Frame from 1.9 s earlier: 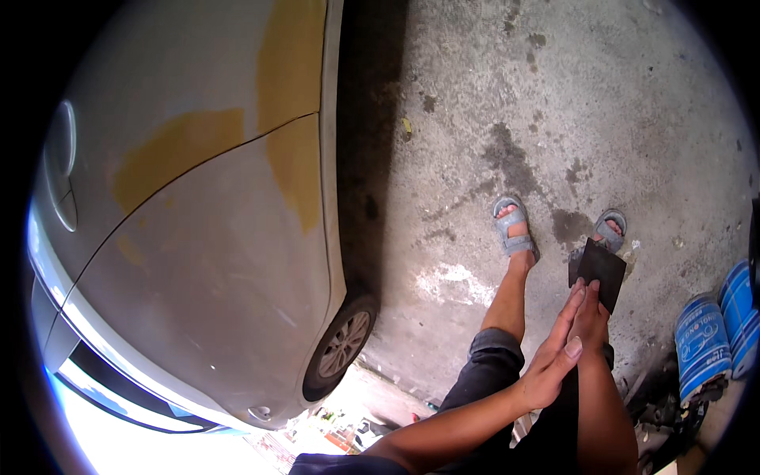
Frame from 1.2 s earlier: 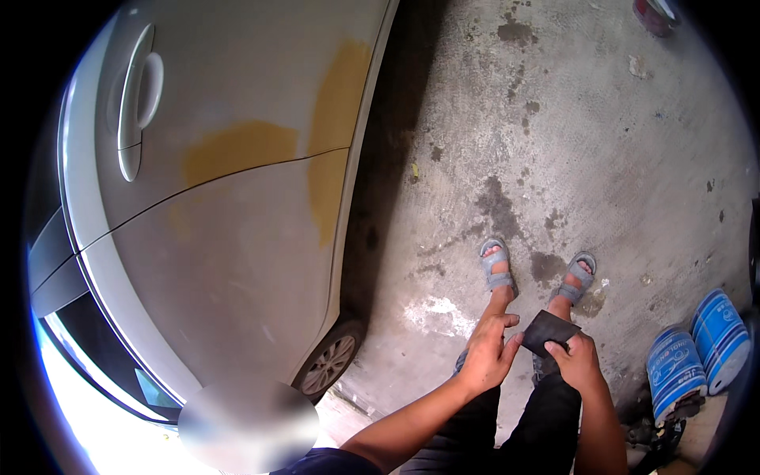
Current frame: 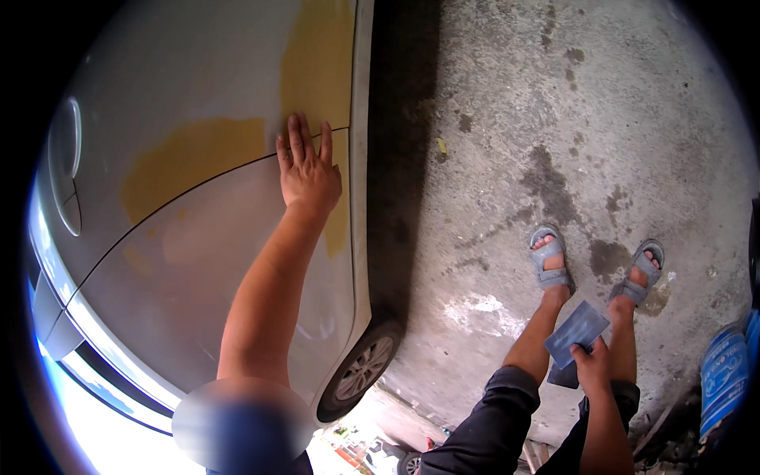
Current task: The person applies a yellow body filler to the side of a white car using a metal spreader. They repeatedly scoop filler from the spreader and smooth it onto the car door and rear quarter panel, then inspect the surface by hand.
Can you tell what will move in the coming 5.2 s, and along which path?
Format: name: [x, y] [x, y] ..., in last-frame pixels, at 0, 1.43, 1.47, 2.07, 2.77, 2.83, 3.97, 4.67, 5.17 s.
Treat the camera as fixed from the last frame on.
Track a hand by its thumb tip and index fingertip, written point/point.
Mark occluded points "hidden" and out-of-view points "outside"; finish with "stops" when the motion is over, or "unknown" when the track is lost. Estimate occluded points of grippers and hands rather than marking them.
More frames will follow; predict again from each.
dark metal spreader: [577, 332] [576, 330] [576, 331] [609, 364] hidden hidden hidden hidden hidden
silver metal spreader: [564, 373] [563, 371] [562, 371] [577, 418] hidden hidden hidden hidden hidden
left hand: [334, 165]/[324, 122] [346, 182]/[344, 145] [352, 186]/[349, 149] [599, 431]/[606, 402] unknown
right hand: [574, 346]/[580, 334] [572, 344]/[576, 333] [572, 344]/[576, 333] [607, 371]/[601, 361] unknown

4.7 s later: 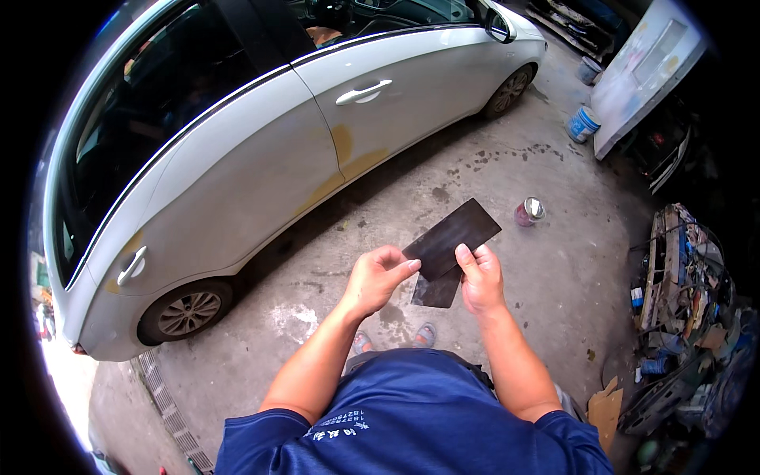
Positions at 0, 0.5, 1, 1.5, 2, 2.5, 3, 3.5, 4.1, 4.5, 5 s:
dark metal spreader: [451, 239] [435, 262] [409, 247] [405, 239] [425, 290] [405, 283] [368, 251] [368, 223] [380, 224] [386, 227] [397, 225]
silver metal spreader: [436, 289] [445, 302] [463, 250] [429, 250] [447, 246] [454, 284] [459, 277] [407, 310] [406, 306] [411, 311] [413, 287]
left hand: [416, 264]/[407, 265] [404, 256]/[403, 251] [402, 256]/[402, 244] [398, 262]/[406, 244] [410, 287]/[411, 281] [390, 274]/[394, 270] [339, 238]/[385, 226] [380, 254]/[371, 198] [386, 252]/[384, 198] [386, 253]/[393, 205] [350, 247]/[396, 205]
right hand: [461, 246]/[452, 244] [443, 266]/[440, 266] [466, 259]/[468, 235] [448, 264]/[438, 244] [448, 264]/[449, 260] [452, 283]/[455, 283] [459, 280]/[465, 251] [415, 297]/[397, 276] [418, 292]/[401, 270] [423, 295]/[408, 273] [425, 274]/[404, 253]

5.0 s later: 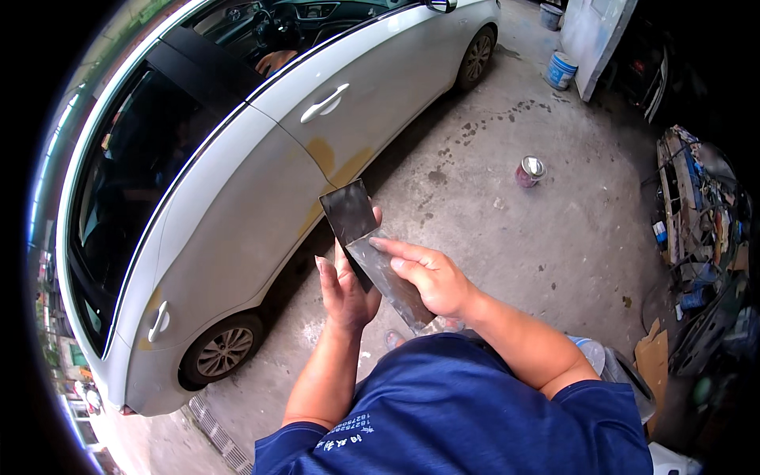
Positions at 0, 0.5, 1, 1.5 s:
silver metal spreader: [391, 280] [383, 311] [406, 227] [412, 266]
left hand: [309, 258]/[352, 207] [340, 222]/[379, 227] [362, 228]/[346, 206] [356, 233]/[327, 205]
right hand: [397, 265]/[375, 249] [389, 293]/[365, 275] [405, 227]/[382, 209] [414, 242]/[398, 222]

